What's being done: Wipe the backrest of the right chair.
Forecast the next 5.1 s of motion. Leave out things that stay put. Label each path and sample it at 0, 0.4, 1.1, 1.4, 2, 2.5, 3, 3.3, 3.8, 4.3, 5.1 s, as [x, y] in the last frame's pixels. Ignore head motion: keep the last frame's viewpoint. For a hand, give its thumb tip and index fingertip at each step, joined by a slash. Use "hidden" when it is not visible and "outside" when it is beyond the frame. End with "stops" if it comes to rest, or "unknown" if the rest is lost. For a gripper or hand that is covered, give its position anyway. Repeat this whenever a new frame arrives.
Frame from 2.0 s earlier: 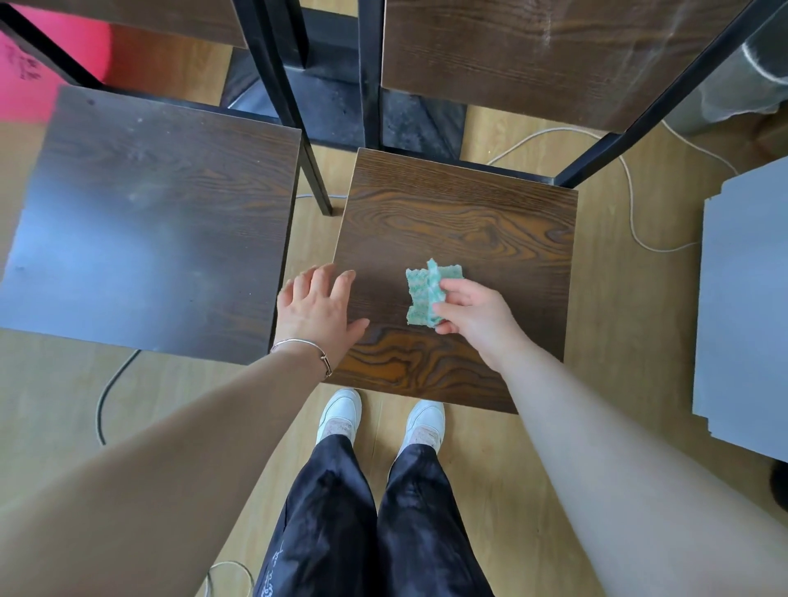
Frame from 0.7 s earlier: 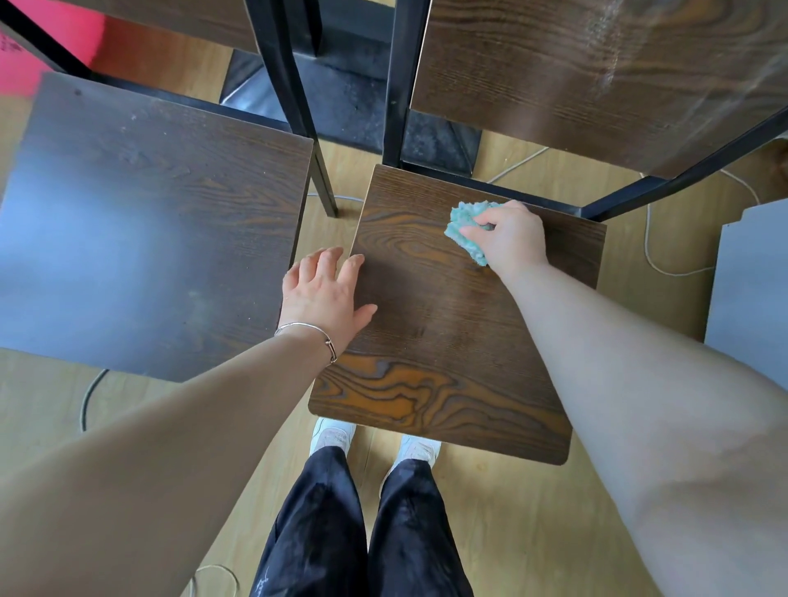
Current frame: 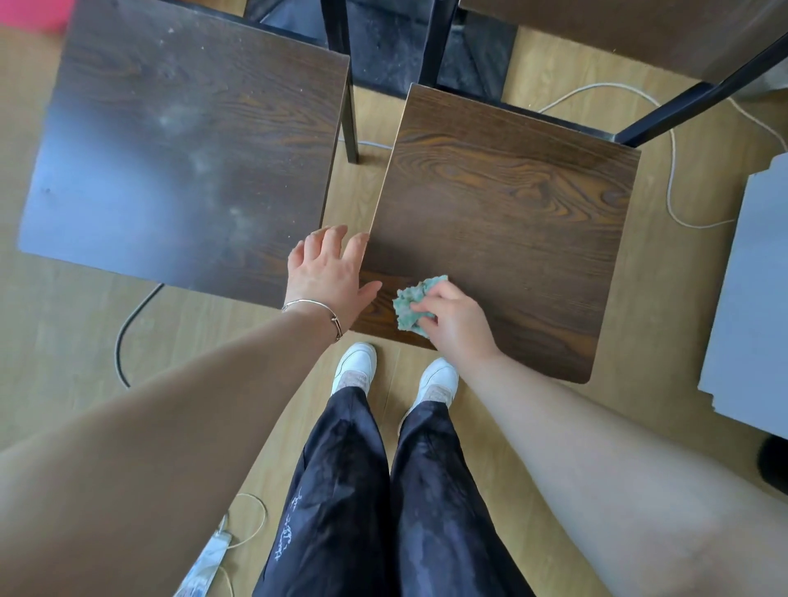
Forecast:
light teal cleaning cloth: [416, 304] [416, 319] [567, 173] [512, 214] [440, 324] [571, 338] [570, 340] [489, 331] [393, 318] [559, 331] [516, 339]
left hand: [376, 276]/[361, 229] [383, 266]/[368, 222] [439, 198]/[431, 151] [430, 210]/[420, 163] [407, 272]/[397, 227] [430, 274]/[418, 229] [437, 266]/[430, 218] [387, 256]/[380, 208] [341, 259]/[336, 210] [455, 285]/[456, 237] [421, 275]/[420, 226]
right hand: [425, 317]/[417, 309] [427, 330]/[418, 317] [567, 173]/[576, 158] [514, 228]/[509, 215] [432, 342]/[454, 346] [573, 353]/[573, 331] [567, 344]/[572, 342] [486, 338]/[493, 333] [397, 329]/[399, 314] [559, 340]/[564, 327] [517, 348]/[519, 336]

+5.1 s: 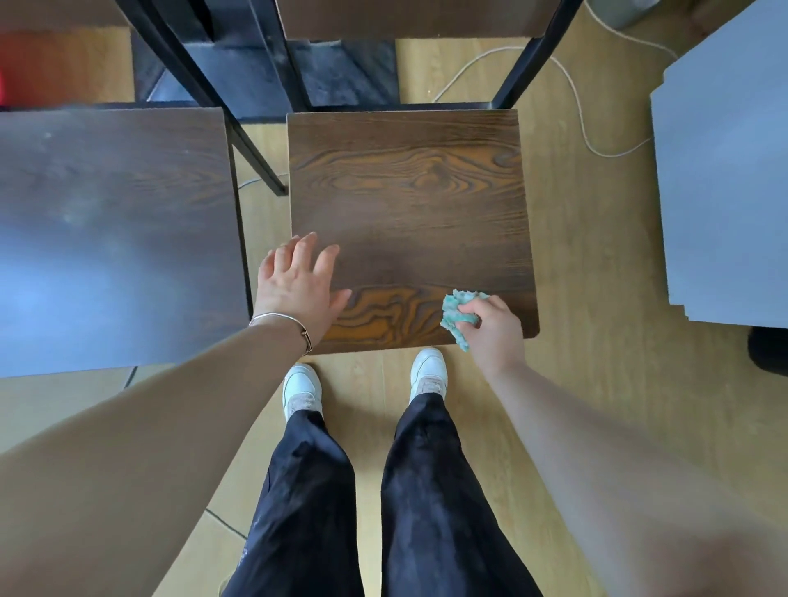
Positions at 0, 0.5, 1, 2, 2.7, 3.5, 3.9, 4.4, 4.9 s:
light teal cleaning cloth: [461, 315] [318, 338] [291, 280] outside [276, 99] outside outside outside outside
left hand: [346, 287]/[331, 242] [242, 298]/[222, 254] [181, 260]/[157, 211] [206, 93]/[171, 39] [216, 166]/[182, 127] [225, 96]/[187, 40] [248, 122]/[214, 74] [254, 134]/[220, 88] [274, 118]/[241, 71]
right hand: [464, 323]/[463, 312] [330, 350]/[325, 340] [295, 289]/[294, 276] outside [284, 104]/[283, 88] outside outside [311, 5]/outside outside

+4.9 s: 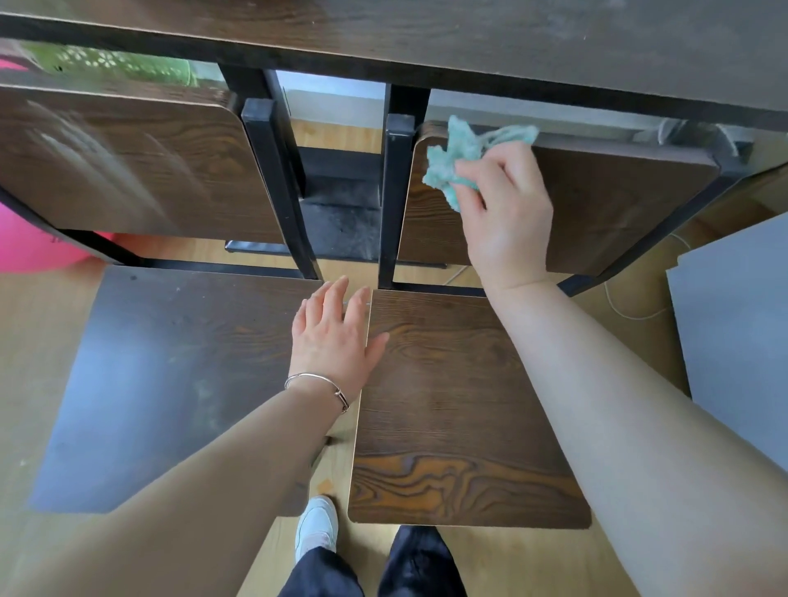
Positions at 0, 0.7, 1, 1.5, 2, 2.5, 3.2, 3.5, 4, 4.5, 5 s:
light teal cleaning cloth: [463, 158] [469, 228] [541, 153] [490, 262] [621, 147] [539, 261] [601, 230] [573, 268] [696, 179] [624, 259] [737, 161]
left hand: [383, 329]/[362, 288] [408, 323]/[387, 279] [457, 282]/[437, 229] [443, 323]/[423, 278] [499, 297]/[480, 244] [482, 332]/[462, 286] [536, 312]/[518, 263] [510, 311]/[491, 265] [549, 303]/[531, 252] [553, 309]/[534, 259] [597, 294]/[578, 244]
right hand: [463, 177]/[468, 175] [478, 246]/[469, 242] [538, 175]/[545, 165] [498, 277]/[489, 274] [620, 164]/[621, 160] [540, 274]/[539, 270] [611, 244]/[610, 246] [579, 291]/[582, 290] [702, 195]/[702, 194] [630, 272]/[626, 271] [727, 184]/[743, 180]

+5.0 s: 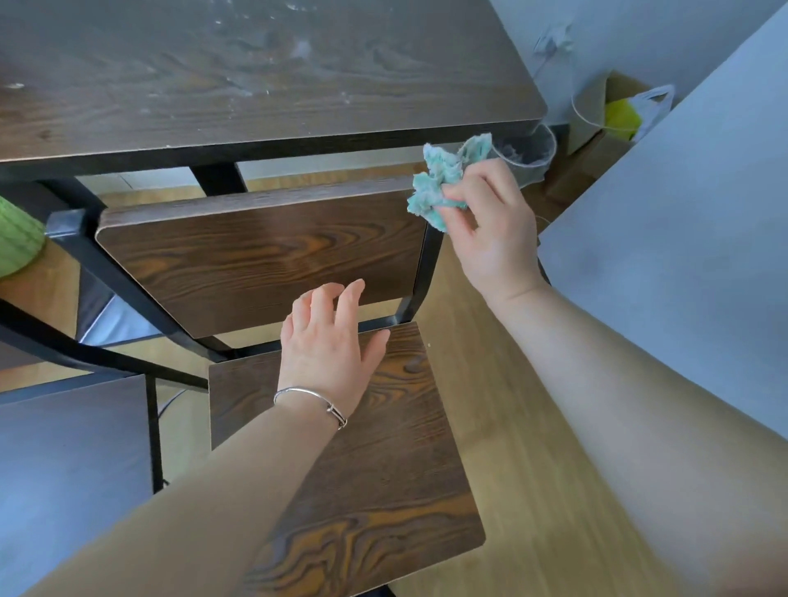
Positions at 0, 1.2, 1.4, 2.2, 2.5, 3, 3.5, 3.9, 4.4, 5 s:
light teal cleaning cloth: [443, 180] [404, 323] [389, 326] [239, 380] [202, 445] [134, 287] [153, 329] [213, 365] [166, 343] [137, 285]
left hand: [380, 328]/[353, 282] [315, 373]/[290, 339] [300, 383]/[274, 349] [174, 460]/[142, 428] [132, 490]/[96, 455] [112, 467]/[80, 424] [113, 428]/[80, 391] [118, 434]/[86, 403] [119, 417]/[85, 382] [157, 420]/[128, 383]
right hand: [443, 201]/[456, 195] [407, 329]/[411, 324] [391, 327]/[398, 321] [245, 381]/[250, 373] [215, 448]/[212, 450] [139, 304]/[152, 285] [160, 340]/[166, 327] [222, 372]/[217, 368] [176, 340]/[181, 333] [153, 287]/[167, 285]

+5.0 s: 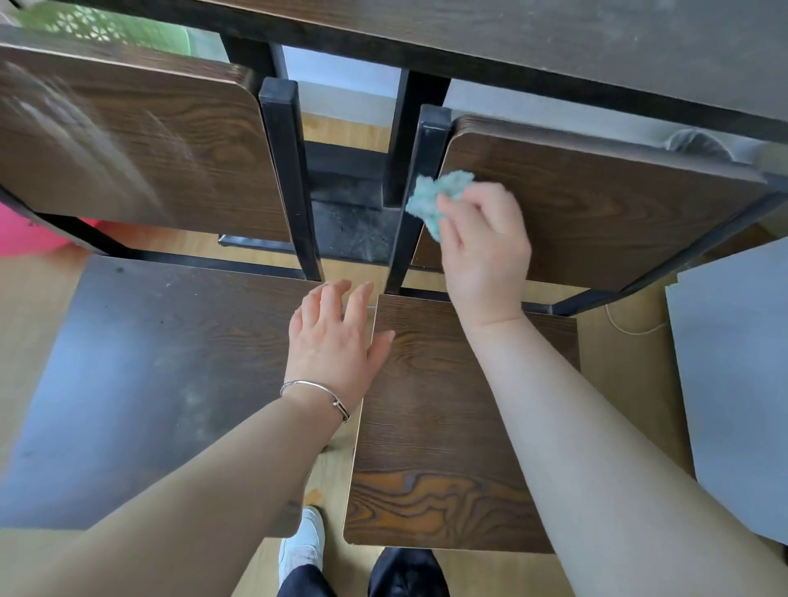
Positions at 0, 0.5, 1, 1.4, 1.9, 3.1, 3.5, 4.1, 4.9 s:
light teal cleaning cloth: [435, 198] [460, 290] [423, 237] [393, 277] [384, 302] [396, 539] [441, 508] [489, 425] [535, 389]
left hand: [386, 329]/[361, 287] [399, 327]/[374, 282] [370, 340]/[344, 297] [348, 341]/[322, 302] [342, 339]/[316, 301] [378, 471]/[368, 415] [407, 463]/[391, 403] [439, 447]/[422, 395] [478, 416]/[457, 369]
right hand: [455, 204]/[456, 207] [467, 297]/[465, 294] [429, 249]/[435, 242] [406, 286]/[404, 280] [394, 301]/[393, 295] [411, 546]/[405, 534] [451, 513]/[452, 498] [507, 429]/[504, 420] [558, 391]/[552, 378]

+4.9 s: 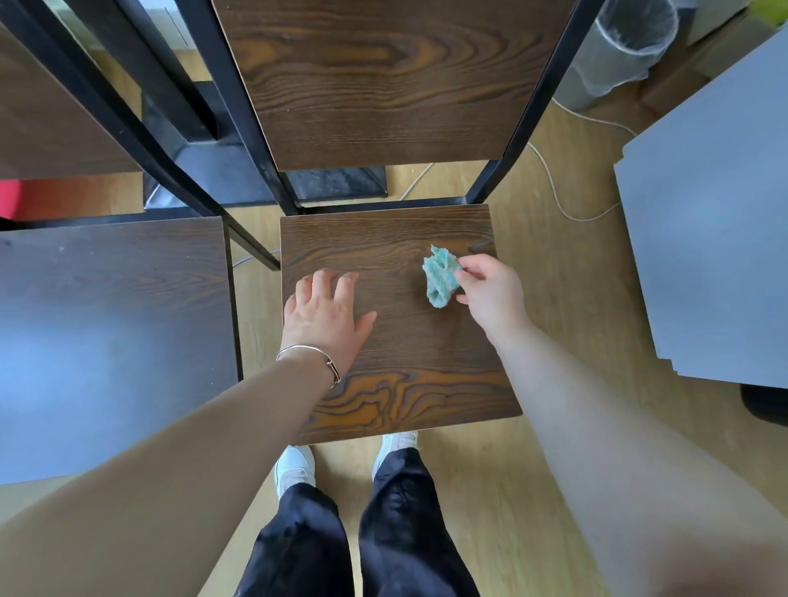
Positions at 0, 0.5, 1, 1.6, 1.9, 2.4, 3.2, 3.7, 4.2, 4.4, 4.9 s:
light teal cleaning cloth: [441, 276] [417, 290] [432, 244] outside outside outside outside outside outside outside outside
left hand: [371, 305]/[348, 267] [370, 298]/[348, 262] [356, 263]/[331, 217] [353, 22]/outside [319, 13]/outside [146, 7]/outside [179, 73]/outside [300, 76]/outside [188, 91]/[138, 2] [121, 97]/[67, 8] [108, 113]/[53, 25]
right hand: [461, 272]/[457, 261] [426, 300]/[428, 279] [442, 239]/[447, 229] outside outside outside outside outside outside outside outside

